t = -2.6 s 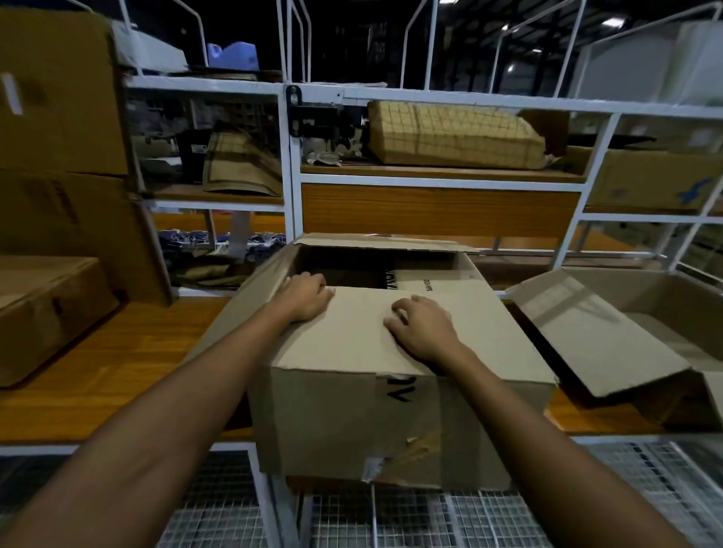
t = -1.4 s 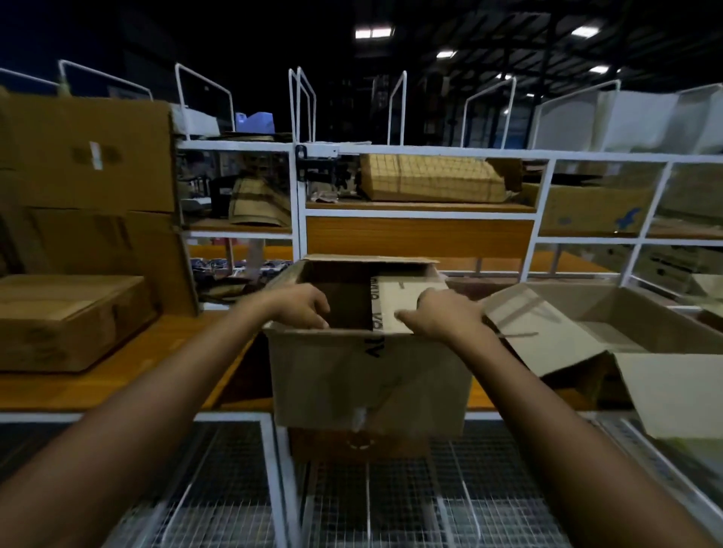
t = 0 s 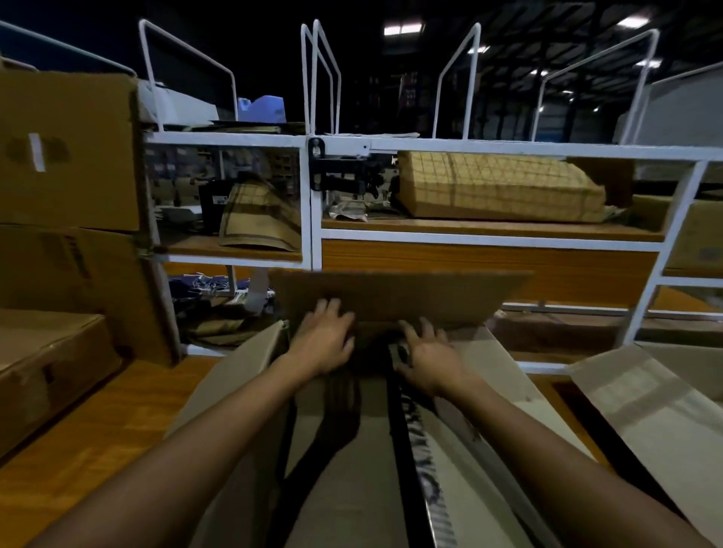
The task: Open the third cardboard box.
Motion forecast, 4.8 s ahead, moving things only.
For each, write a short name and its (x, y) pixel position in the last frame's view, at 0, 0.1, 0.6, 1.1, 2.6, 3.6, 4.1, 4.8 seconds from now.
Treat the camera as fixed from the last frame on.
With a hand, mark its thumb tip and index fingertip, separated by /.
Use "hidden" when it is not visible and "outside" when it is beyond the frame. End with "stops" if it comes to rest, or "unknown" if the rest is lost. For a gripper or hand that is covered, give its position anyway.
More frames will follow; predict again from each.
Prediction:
large pale cardboard box: (378, 435) (375, 413) (368, 422) (371, 437) (362, 492) (408, 460) (419, 474) (435, 533)
left hand: (353, 337)/(350, 319) (348, 314)/(345, 295) (321, 345)/(327, 305) (318, 341)/(325, 339) (387, 405)/(390, 411) (612, 426)/(560, 393) (573, 429)/(550, 421) outside/(488, 523)
right hand: (396, 362)/(404, 319) (398, 336)/(403, 300) (396, 334)/(408, 306) (409, 345)/(417, 338) (399, 458)/(414, 451) (704, 463)/outside (622, 470)/(604, 487) outside/(559, 521)

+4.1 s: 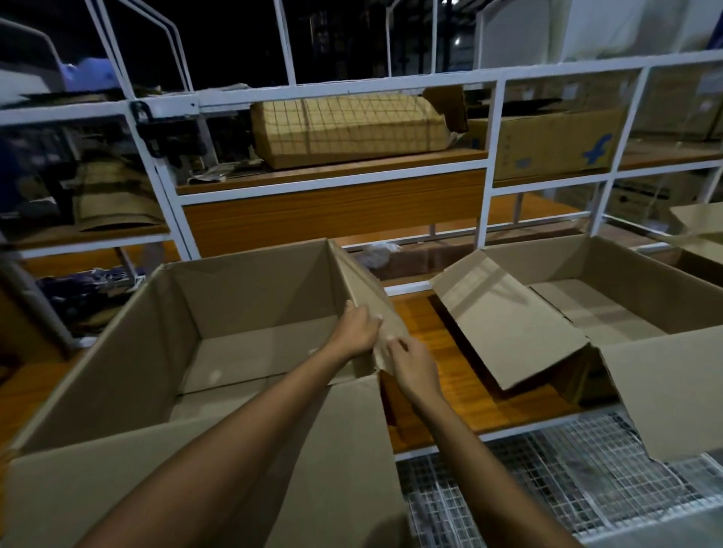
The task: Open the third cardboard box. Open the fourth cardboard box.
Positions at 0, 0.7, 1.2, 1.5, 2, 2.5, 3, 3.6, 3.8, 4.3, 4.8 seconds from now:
large pale cardboard box: (243, 379) (233, 399) outside stops
left hand: (374, 318)/(366, 318) (273, 415)/(274, 393) outside outside outside outside outside outside outside outside outside
right hand: (391, 336)/(381, 351) (331, 387)/(336, 380) outside outside outside outside outside outside outside outside outside

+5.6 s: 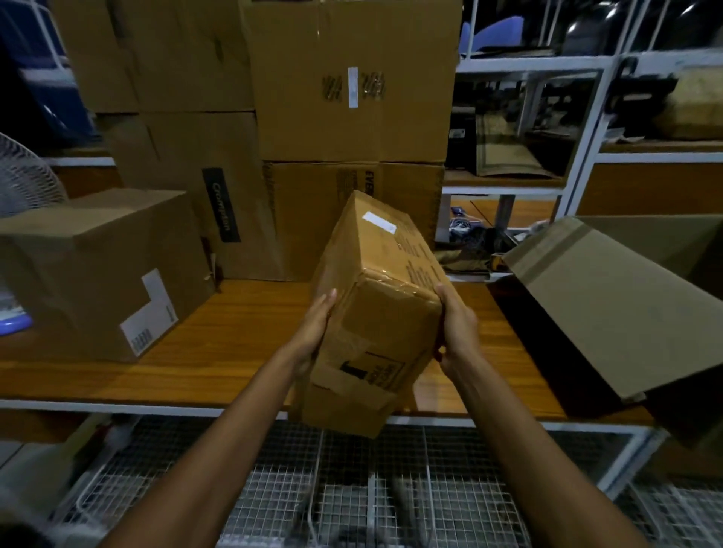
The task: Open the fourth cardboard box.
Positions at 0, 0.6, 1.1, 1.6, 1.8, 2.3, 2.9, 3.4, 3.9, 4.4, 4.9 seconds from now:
flat brown printed cardboard box: (373, 311) (360, 317) (362, 338) (363, 339) (362, 337) (361, 349) (361, 371) (361, 335) (362, 310) (350, 344) (352, 320)
left hand: (338, 288)/(348, 297) (329, 258)/(326, 267) (271, 354)/(282, 362) (307, 313)/(292, 308) (294, 301)/(293, 294) (324, 317)/(337, 314) (369, 400)/(351, 364) (344, 304)/(337, 290) (340, 264)/(327, 251) (332, 283)/(316, 268) (333, 264)/(319, 259)
right hand: (438, 284)/(435, 297) (387, 272)/(394, 268) (325, 349)/(326, 311) (353, 342)/(368, 311) (388, 310)/(415, 285) (460, 279)/(434, 329) (397, 385)/(416, 370) (385, 303)/(397, 289) (385, 263)/(405, 245) (380, 281)/(400, 268) (379, 262)/(394, 260)

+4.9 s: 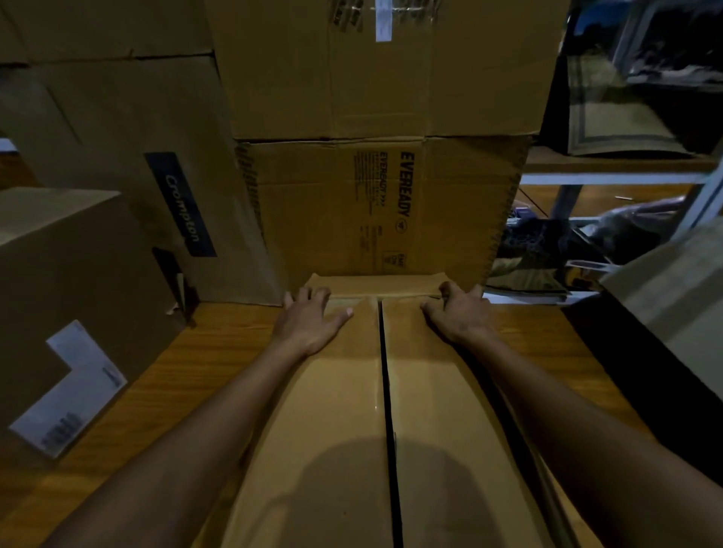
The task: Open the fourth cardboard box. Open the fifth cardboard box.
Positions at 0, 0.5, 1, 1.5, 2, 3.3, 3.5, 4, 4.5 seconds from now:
flat brown printed cardboard box: (386, 412) (398, 420) (409, 416) (378, 393) (372, 403) (383, 403) (380, 406) (421, 370) (421, 370)
left hand: (351, 308)/(329, 293) (349, 315)/(333, 295) (388, 514)/(383, 492) (151, 472)/(188, 405) (246, 493)/(194, 433) (266, 485)/(247, 410) (261, 483)/(242, 413) (144, 485)/(135, 414) outside
right hand: (423, 301)/(443, 292) (420, 326)/(435, 324) (390, 480)/(412, 455) (368, 530)/(374, 497) (362, 530)/(382, 478) outside/(554, 528) (519, 529)/(533, 440) (225, 508)/(263, 398) outside

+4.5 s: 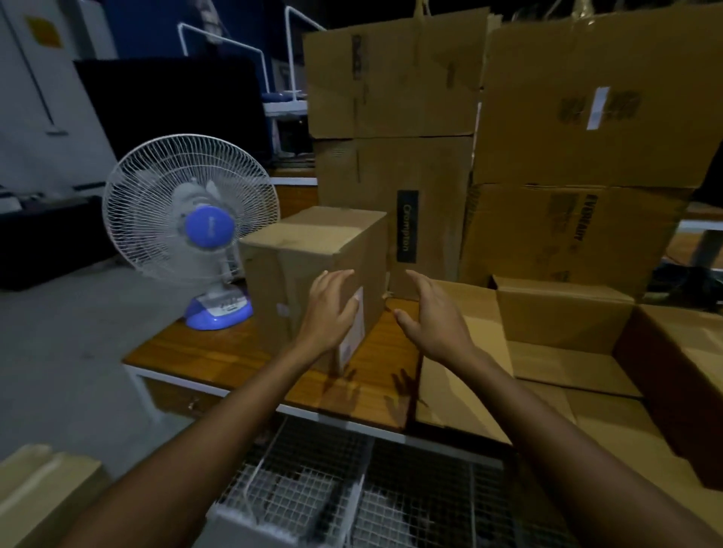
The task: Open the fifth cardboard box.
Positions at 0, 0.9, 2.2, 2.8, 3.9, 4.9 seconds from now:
tall cardboard box with white label: (314, 285) (318, 298) (335, 253) (340, 308) (334, 303) (317, 311)
left hand: (353, 294)/(350, 271) (311, 223)/(308, 215) (254, 222)/(272, 229) (267, 299)/(279, 303) (287, 220)/(284, 226) (285, 246)/(285, 249)
right hand: (394, 308)/(409, 266) (345, 225)/(352, 220) (334, 250)/(361, 224) (366, 305)/(349, 308) (331, 241)/(344, 252) (286, 271)/(295, 274)

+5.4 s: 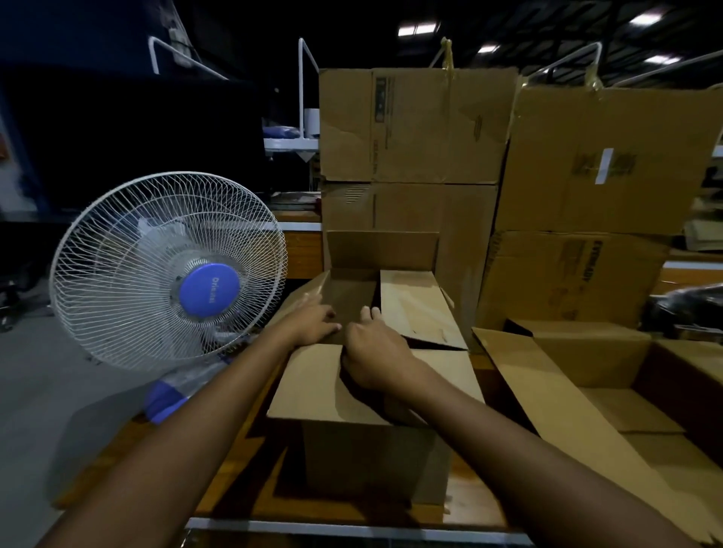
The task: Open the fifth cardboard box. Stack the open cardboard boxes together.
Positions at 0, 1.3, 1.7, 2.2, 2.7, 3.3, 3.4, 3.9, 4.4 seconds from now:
tall cardboard box with white label: (375, 390) (379, 380) (388, 380) (388, 380) hidden hidden hidden hidden hidden
left hand: (340, 324)/(332, 316) (367, 372)/(328, 324) (449, 376)/(423, 325) unknown
right hand: (351, 349)/(354, 334) (421, 367)/(453, 332) (495, 386)/(526, 334) unknown

